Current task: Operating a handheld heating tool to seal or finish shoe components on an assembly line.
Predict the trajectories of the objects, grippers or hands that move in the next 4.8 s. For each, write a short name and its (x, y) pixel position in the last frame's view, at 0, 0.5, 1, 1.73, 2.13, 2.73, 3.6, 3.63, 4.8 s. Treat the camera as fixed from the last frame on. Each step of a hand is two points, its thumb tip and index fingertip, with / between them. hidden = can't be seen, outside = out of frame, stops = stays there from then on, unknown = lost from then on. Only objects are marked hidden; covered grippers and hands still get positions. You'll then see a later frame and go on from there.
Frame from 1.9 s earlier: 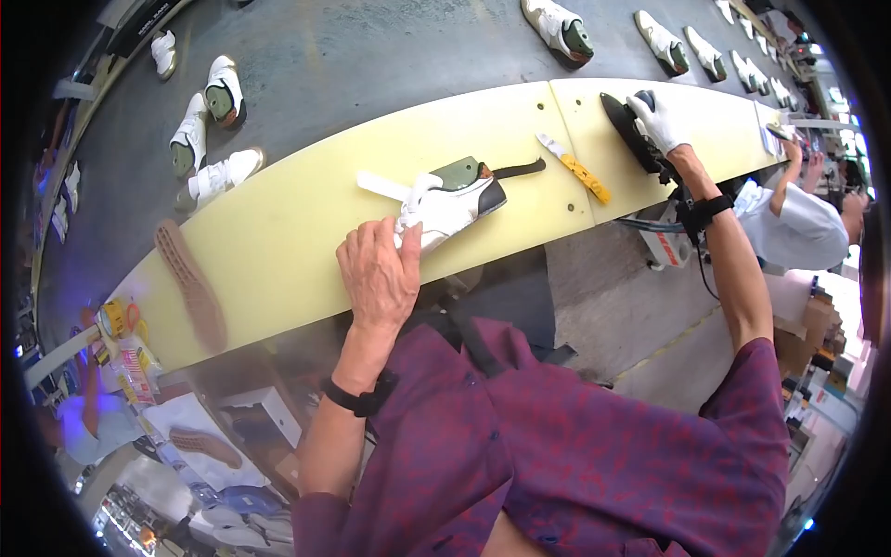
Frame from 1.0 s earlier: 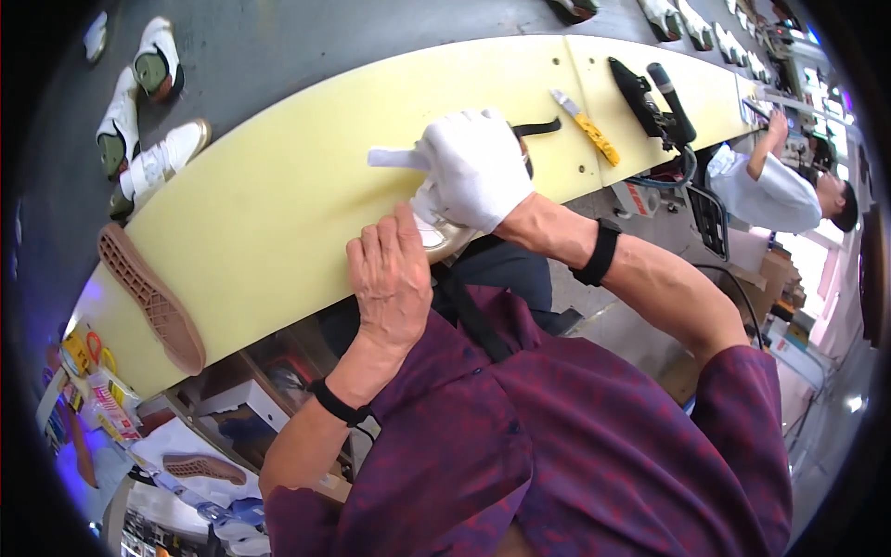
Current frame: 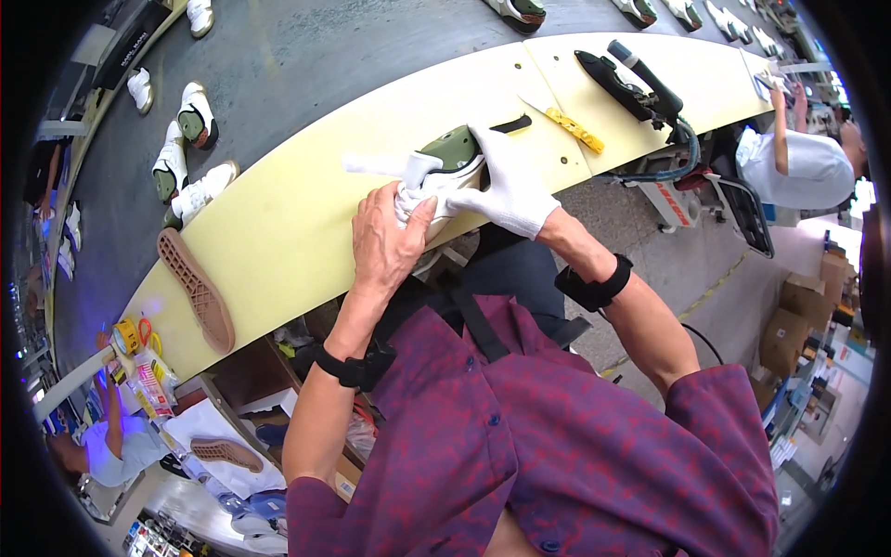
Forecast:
white sneaker with green last: (440, 184) (450, 181) (462, 180) (451, 170) (479, 190) (480, 178) (476, 197) (475, 203) (94, 242)
left hand: (430, 204)/(398, 184) (433, 205)/(405, 188) (433, 194)/(408, 180) (438, 165)/(408, 185) (461, 181)/(425, 178) (452, 217)/(444, 172) (446, 234)/(441, 186) (448, 240)/(436, 191) (145, 253)/(129, 262)
right hand: (450, 195)/(473, 127) (464, 190)/(479, 128) (470, 185)/(481, 131) (464, 142)/(474, 141) (490, 173)/(497, 172) (415, 154)/(423, 149) (478, 196)/(469, 164) (478, 199)/(472, 171) (431, 206)/(424, 196)

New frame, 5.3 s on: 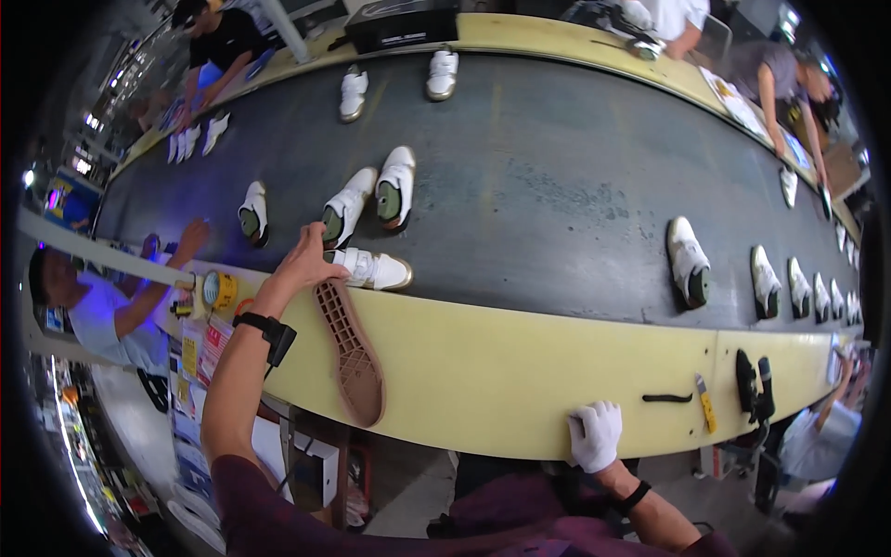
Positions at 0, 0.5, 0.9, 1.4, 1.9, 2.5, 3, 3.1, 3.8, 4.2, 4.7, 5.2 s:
white sneaker with green last: (365, 269) (575, 241) (650, 265) stops
white sneaker with green last: (395, 188) (395, 188) (395, 188) (387, 187) (606, 254) stops
white sneaker with green last: (347, 207) (347, 207) (347, 207) (347, 207) (347, 207) (387, 209) (612, 425) (622, 442) (632, 476) (646, 474) (635, 467) (628, 458)
left hand: (343, 273)/(320, 230) (562, 253)/(536, 235) (541, 219)/(521, 191) (407, 211)/(374, 192) (461, 206)/(436, 181) (382, 206)/(378, 213) (572, 445)/(564, 406) (583, 461)/(580, 421) (592, 470)/(581, 432) (598, 468)/(590, 434) (597, 443)/(593, 424) (592, 431)/(586, 419)
right hand: (573, 419)/(576, 417) (562, 416)/(568, 415) (564, 417)/(569, 416) (567, 418)/(573, 415) (574, 415)/(579, 413) (566, 417)/(572, 417) (587, 439)/(604, 413) (595, 445)/(615, 418) (632, 449)/(616, 439) (636, 446)/(624, 439) (615, 433)/(600, 430) (594, 429)/(578, 419)

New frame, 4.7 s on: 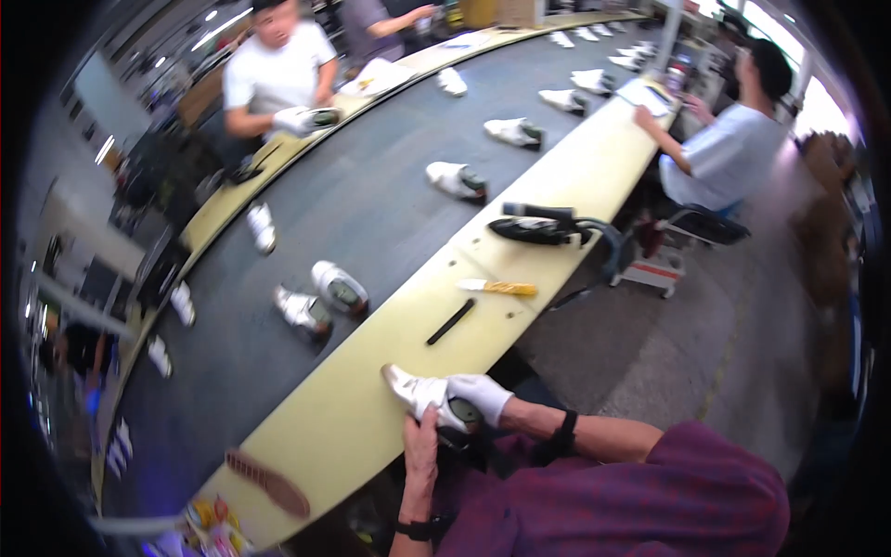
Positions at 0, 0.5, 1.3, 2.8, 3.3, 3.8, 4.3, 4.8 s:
white sneaker with green last: (340, 288) (340, 288) (340, 288) (303, 312) (291, 344) (330, 389) (356, 378) (291, 469)
white sneaker with green last: (302, 313) (302, 313) (302, 313) (302, 313) (302, 313) (302, 313) (285, 431) (319, 446)
white sneaker with green last: (434, 400) (426, 404) (356, 382) (360, 370) stops
left hand: (422, 411)/(420, 401) (410, 407)/(414, 403) (385, 390)/(367, 386) (335, 323)/(298, 338) (331, 377)/(273, 359) (370, 432)/(303, 410) (311, 446)/(262, 443) (295, 482)/(271, 479)
right hand: (439, 389)/(432, 398) (417, 404)/(417, 407) (412, 385)/(417, 353) (430, 398)/(414, 374) (406, 382)/(393, 359) (349, 408)/(336, 394) (368, 405)/(362, 398) (349, 436)/(346, 410)

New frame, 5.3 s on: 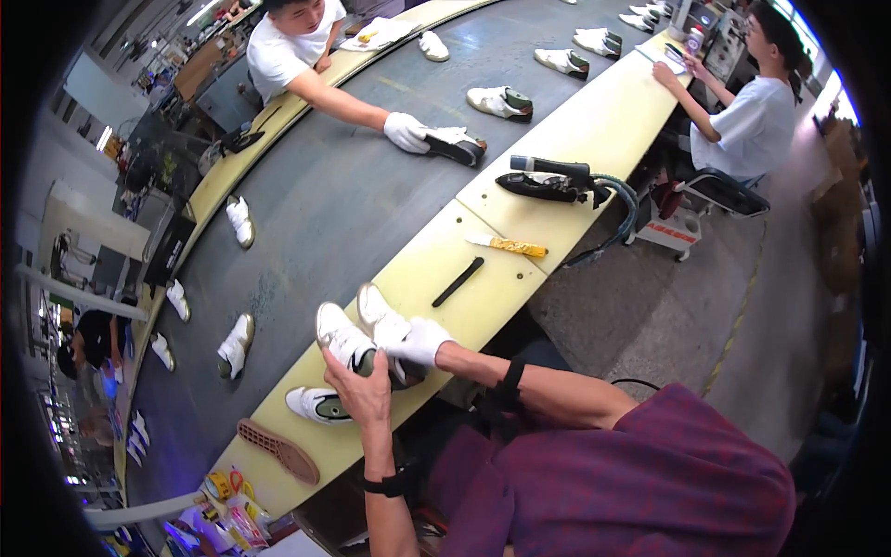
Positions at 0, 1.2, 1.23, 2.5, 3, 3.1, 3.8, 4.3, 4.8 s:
black handheld electric iron: (547, 181) (547, 181) (547, 181) (547, 181) (547, 181) (547, 181) (533, 188) (469, 252) (418, 323)
white sneaker with green last: (347, 343) (589, 139) (590, 136) (578, 146) stops
white sneaker with green last: (317, 405) (317, 405) (317, 405) (357, 373) (398, 353) (400, 352) (408, 336) (413, 332) (402, 356)
white sneaker with green last: (388, 331) (611, 138) (608, 136) (594, 132) stops
left hand: (376, 353)/(321, 350) (628, 134)/(625, 143) (635, 145)/(628, 150) (362, 387)/(362, 383) (383, 380)/(356, 368) (362, 370)/(329, 340) (396, 386)/(379, 361) (405, 377)/(390, 359) (410, 387)/(381, 374)
right hand: (386, 346)/(407, 337) (601, 140)/(611, 128) (604, 137)/(614, 126) (380, 367)/(388, 373) (445, 349)/(442, 329) (447, 350)/(443, 329) (509, 190)/(510, 170) (467, 279)/(476, 257) (400, 345)/(419, 319)

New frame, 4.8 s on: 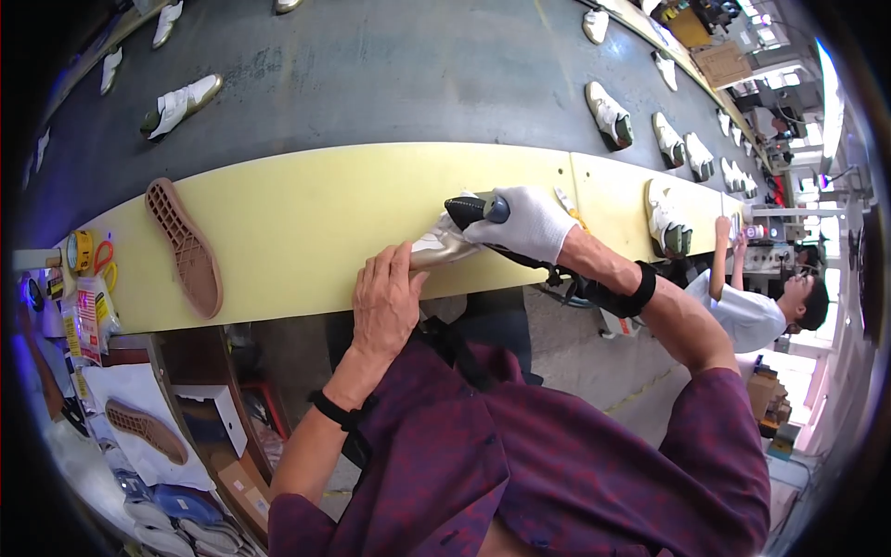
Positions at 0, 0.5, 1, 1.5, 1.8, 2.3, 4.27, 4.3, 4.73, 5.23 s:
black handheld electric iron: (494, 227) (504, 220) (504, 227) (498, 223) (512, 201) (505, 210) (568, 215) stops
white sneaker with green last: (445, 242) (439, 233) (457, 239) (504, 231) (504, 231) (516, 230) hidden hidden (507, 257) (522, 255)
left hand: (417, 277)/(403, 241) (398, 280)/(375, 243) (434, 288)/(422, 239) (413, 293)/(395, 250) (418, 295)/(401, 251) (436, 264)/(418, 218) (420, 251)/(432, 217) (420, 252)/(431, 217) (437, 260)/(450, 213) (434, 266)/(466, 226)
right hand: (470, 234)/(496, 223) (466, 220)/(493, 216) (469, 225)/(494, 221) (455, 218)/(476, 213) (471, 195)/(497, 202) (468, 200)/(490, 199) (434, 241)/(450, 235) (434, 243)/(449, 236) (438, 232)/(437, 209) (441, 187)/(439, 199)

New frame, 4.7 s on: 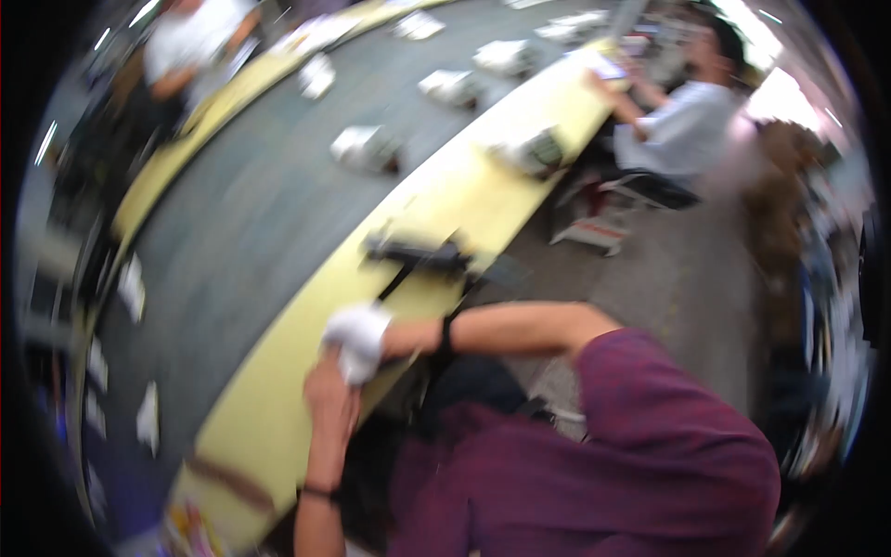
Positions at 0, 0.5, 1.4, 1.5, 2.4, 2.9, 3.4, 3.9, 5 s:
white sneaker with green last: (355, 359) (361, 352) (360, 364) (360, 365) (355, 372) (359, 375) (330, 409) (182, 405) (162, 386)
white sneaker with green last: hidden hidden (192, 292) (192, 292) (192, 292) (192, 292) (192, 292) (192, 292) (241, 340)
left hand: (358, 374)/(334, 341) (356, 382)/(341, 346) (353, 380)/(351, 341) (354, 381)/(352, 342) (346, 390)/(320, 362) (344, 397)/(321, 366) (395, 435)/(346, 425) (186, 423)/(198, 419) (227, 364)/(244, 356)
right hand: (346, 354)/(332, 340) (316, 328)/(329, 331) (374, 349)/(368, 347) (375, 349)/(370, 348) (335, 367)/(337, 356) (332, 356)/(340, 343) (344, 409)/(355, 388) (321, 400)/(324, 385) (334, 371)/(333, 366)

